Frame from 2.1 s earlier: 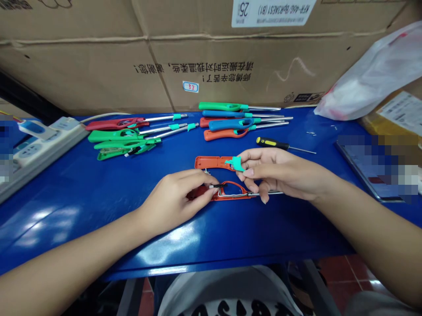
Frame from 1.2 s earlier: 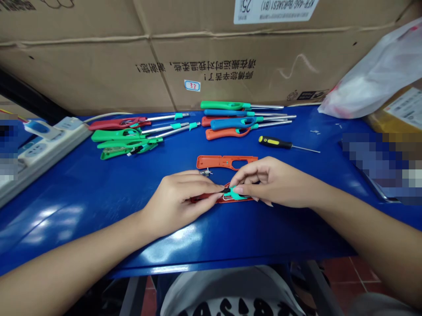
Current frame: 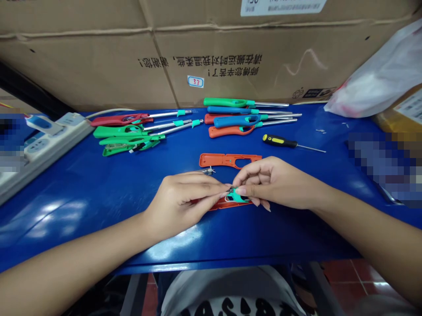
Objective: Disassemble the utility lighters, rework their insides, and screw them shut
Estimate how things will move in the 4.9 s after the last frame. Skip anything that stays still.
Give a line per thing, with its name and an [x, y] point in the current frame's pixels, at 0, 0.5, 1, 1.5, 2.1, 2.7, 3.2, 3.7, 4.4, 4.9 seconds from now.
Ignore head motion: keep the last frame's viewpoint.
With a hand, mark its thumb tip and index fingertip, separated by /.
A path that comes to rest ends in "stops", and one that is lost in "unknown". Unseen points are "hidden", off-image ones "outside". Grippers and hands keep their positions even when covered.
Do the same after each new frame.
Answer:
teal plastic trigger: [236, 196] [240, 186] [242, 186] [243, 185] [239, 182] stops
orange lighter body with metal tube: [228, 201] [227, 195] [229, 191] stops
left hand: [222, 195]/[234, 195] [231, 211]/[240, 181] [227, 198]/[240, 184] [228, 199]/[240, 183] [228, 199]/[235, 186] [224, 198]/[233, 188] stops
right hand: [232, 195]/[233, 192] [232, 189]/[237, 183] [237, 189]/[240, 187] [240, 184]/[241, 183] [242, 185]/[241, 182] [251, 187]/[255, 198] [259, 190]/[259, 191] [260, 186]/[261, 193] [260, 189]/[259, 196] [263, 196]/[254, 194]

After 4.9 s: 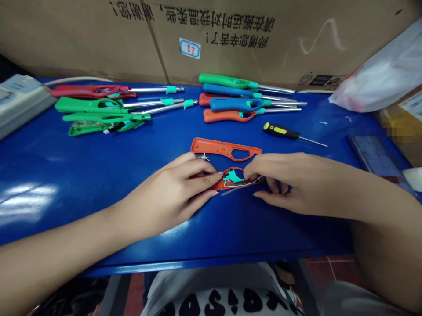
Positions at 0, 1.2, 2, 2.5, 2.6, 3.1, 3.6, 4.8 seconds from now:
left hand: [217, 191]/[227, 182] [215, 192]/[226, 181] [216, 193]/[227, 182] [216, 192]/[227, 183] [215, 192]/[227, 183] [215, 194]/[229, 187] [213, 195]/[237, 183] [211, 194]/[232, 181]
right hand: [261, 191]/[251, 188] [265, 175]/[265, 185] [248, 183]/[247, 195] [235, 183]/[239, 179] [236, 182]/[238, 179] [238, 183]/[233, 184] [242, 182]/[251, 175] [250, 179]/[247, 186]

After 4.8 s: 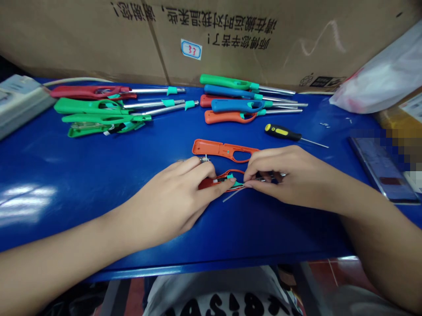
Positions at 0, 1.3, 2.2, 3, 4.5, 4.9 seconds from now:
clear gas tank with valve: [200, 159] [189, 163] [202, 171] [205, 179] stops
left hand: [213, 196]/[234, 182] [199, 162]/[198, 157] [213, 174]/[218, 177] [215, 183]/[230, 175] [214, 182]/[224, 172] [215, 181]/[223, 171]
right hand: [253, 181]/[250, 188] [243, 190]/[246, 191] [239, 189]/[235, 192] [236, 182]/[234, 191] [237, 180]/[238, 190] [236, 178]/[236, 187]

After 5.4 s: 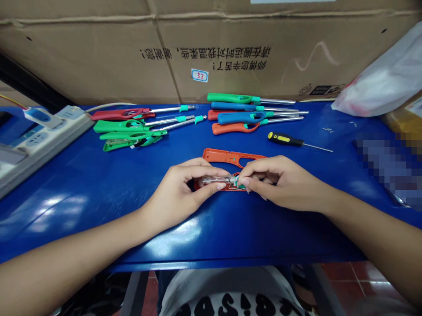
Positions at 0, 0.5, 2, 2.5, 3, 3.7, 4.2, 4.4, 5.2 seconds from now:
clear gas tank with valve: [215, 180] [216, 181] [216, 179] [205, 181] [208, 184] [206, 185] [209, 180] stops
left hand: [224, 184]/[230, 176] [225, 185]/[232, 177] [227, 184]/[231, 175] [211, 183]/[222, 181] [213, 189]/[221, 187] [214, 189]/[217, 188] [216, 194]/[227, 186] [216, 193]/[226, 185] [221, 179]/[217, 179]
right hand: [241, 182]/[240, 190] [240, 184]/[239, 190] [236, 180]/[237, 185] [251, 190]/[251, 179] [261, 186]/[263, 189] [259, 182]/[261, 188] stops

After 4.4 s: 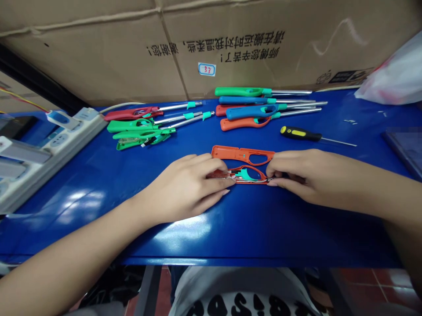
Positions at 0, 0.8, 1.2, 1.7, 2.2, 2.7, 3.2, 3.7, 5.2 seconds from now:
left hand: [226, 191]/[236, 183] [230, 177]/[227, 177] [227, 175]/[228, 176] [224, 170]/[226, 165] [226, 178]/[231, 173] [227, 178]/[229, 174] [225, 175]/[227, 174] [230, 179]/[237, 170] [229, 185]/[247, 180]
right hand: [272, 179]/[275, 187] [271, 180]/[276, 187] [268, 181]/[274, 188] [273, 177]/[275, 182] [260, 193]/[241, 174] [259, 187]/[243, 172] [273, 170]/[277, 173] [263, 180]/[263, 176] [264, 172]/[262, 179]

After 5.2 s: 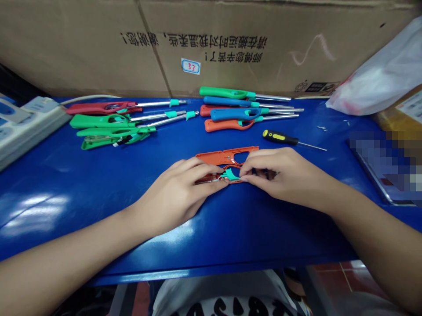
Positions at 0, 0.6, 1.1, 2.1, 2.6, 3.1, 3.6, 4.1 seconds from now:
orange lighter cover half: [226, 157] [226, 157] [226, 157] [226, 157] [226, 157] [227, 158] [221, 151] [220, 168]
left hand: [212, 189]/[230, 183] [215, 189]/[228, 183] [214, 190]/[227, 183] [200, 181]/[205, 179] [195, 185]/[199, 179] [193, 175]/[197, 174] [198, 162]/[209, 152] [200, 178]/[209, 159]
right hand: [246, 175]/[244, 182] [247, 175]/[243, 182] [251, 174]/[249, 179] [257, 167]/[256, 171] [253, 176]/[258, 181] [252, 166]/[255, 170] [248, 157]/[249, 158] [241, 160]/[237, 161]

